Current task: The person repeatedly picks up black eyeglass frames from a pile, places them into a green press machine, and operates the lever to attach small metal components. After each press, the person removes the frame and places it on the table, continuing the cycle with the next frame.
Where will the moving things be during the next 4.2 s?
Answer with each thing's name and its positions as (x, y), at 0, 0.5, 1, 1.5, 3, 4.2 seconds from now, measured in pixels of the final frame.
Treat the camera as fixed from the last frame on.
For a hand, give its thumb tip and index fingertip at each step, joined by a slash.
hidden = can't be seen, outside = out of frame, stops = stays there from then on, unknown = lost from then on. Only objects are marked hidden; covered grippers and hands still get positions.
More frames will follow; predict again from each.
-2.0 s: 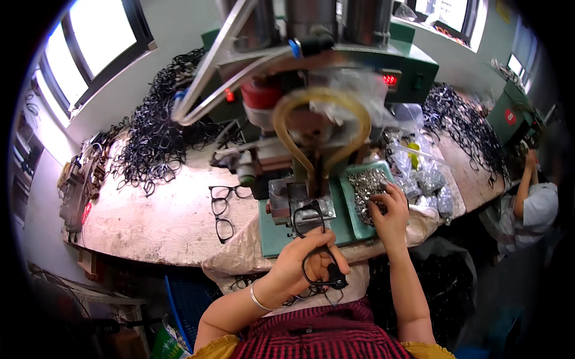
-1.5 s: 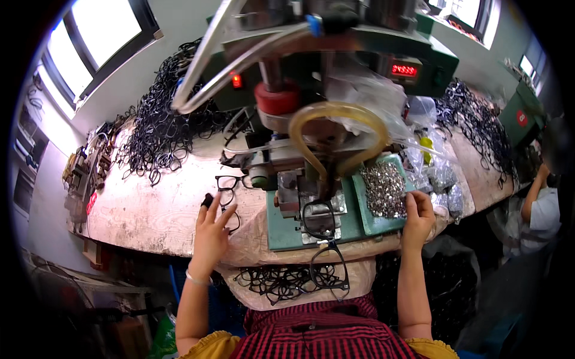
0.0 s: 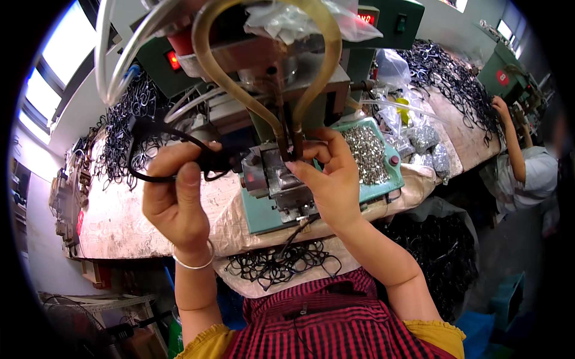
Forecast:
black eyeglass frame: (184, 154) (196, 148) (312, 215) (329, 208) hidden hidden
large pile of black eyeglass frames: (130, 130) (130, 130) (130, 130) (130, 130) (130, 130) (167, 93)
left hand: (191, 168)/(193, 151) (197, 162)/(201, 146) (299, 231)/(310, 218) (215, 195)/(209, 178) (195, 185)/(198, 173) (110, 140)/(117, 138)
right hand: (292, 166)/(303, 131) (293, 167)/(305, 132) (381, 169)/(390, 151) (372, 158)/(374, 154) (297, 170)/(309, 137) (234, 2)/outside

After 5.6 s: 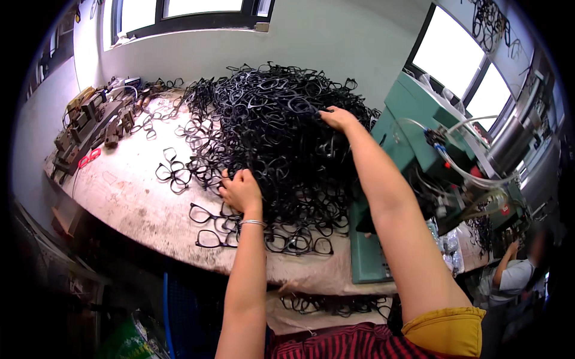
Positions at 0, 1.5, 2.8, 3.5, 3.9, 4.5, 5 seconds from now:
large pile of black eyeglass frames: (279, 148) (290, 153) (312, 173) stops
left hand: (243, 172)/(242, 172) (279, 78)/(265, 75) (188, 223)/(187, 218) (344, 251)/(349, 246) (342, 232)/(336, 237) (437, 294)/(440, 292) (437, 290)/(437, 285)
right hand: (316, 114)/(328, 108) (339, 95)/(342, 99) (253, 246)/(247, 237) (429, 268)/(434, 260) (428, 258)/(431, 257) (435, 251)/(436, 248) (420, 251)/(420, 247)

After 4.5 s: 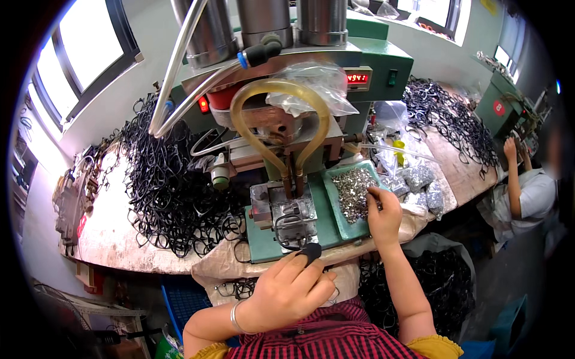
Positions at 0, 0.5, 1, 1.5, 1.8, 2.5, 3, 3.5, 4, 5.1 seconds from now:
black eyeglass frame: hidden hidden hidden hidden (201, 199) (197, 191) (301, 245) (310, 246) (310, 246) hidden
left hand: (331, 279)/(321, 280) (325, 275)/(310, 272) (144, 229)/(140, 224) (156, 157)/(153, 159) (203, 201)/(199, 192) (215, 208)/(213, 201) (298, 255)/(304, 247) (163, 240)/(161, 239) (150, 203)/(150, 204) (256, 238)/(261, 231)
right hand: (371, 197)/(372, 191) (345, 203)/(342, 198) (376, 193)/(375, 188) (375, 209)/(374, 205) (350, 221)/(349, 216) (297, 210)/(306, 180) (343, 189)/(345, 185) (383, 193)/(380, 189) (388, 218)/(389, 214) (307, 221)/(314, 185)

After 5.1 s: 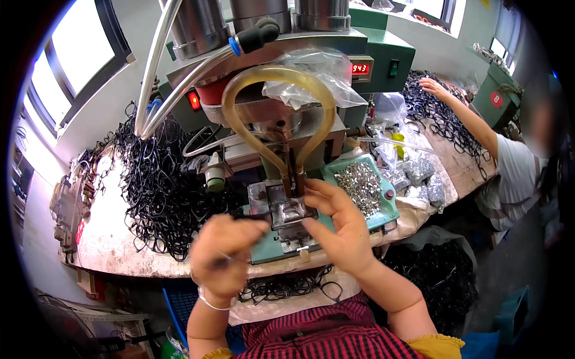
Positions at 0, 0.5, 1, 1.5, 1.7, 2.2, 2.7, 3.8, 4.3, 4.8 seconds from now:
black eyeglass frame: (230, 244) (296, 251) (294, 251) (294, 251) (294, 251) (294, 251) hidden hidden hidden hidden
black eyeglass frame: hidden hidden hidden hidden hidden (179, 241) (297, 255) (295, 249) stops
black eyeglass frame: hidden hidden hidden hidden hidden hidden hidden hidden (187, 220) (174, 232)
small bunch of black eyeglass frames: (283, 285) (283, 285) (268, 284) hidden hidden hidden hidden hidden hidden hidden
left hand: (252, 243)/(257, 235) (298, 254)/(302, 244) (326, 293)/(325, 279) (226, 235)/(231, 227) (215, 221)/(217, 215) (178, 216)/(200, 216) (302, 244)/(309, 254) (153, 177)/(154, 171) (193, 218)/(199, 227) (156, 222)/(186, 215)
right hand: (305, 221)/(311, 182) (360, 193)/(362, 187) (347, 188)/(347, 184) (357, 196)/(358, 190) (352, 213)/(351, 205) (298, 202)/(307, 171) (345, 194)/(345, 183) (356, 186)/(355, 182) (321, 202)/(321, 192) (294, 203)/(306, 173)

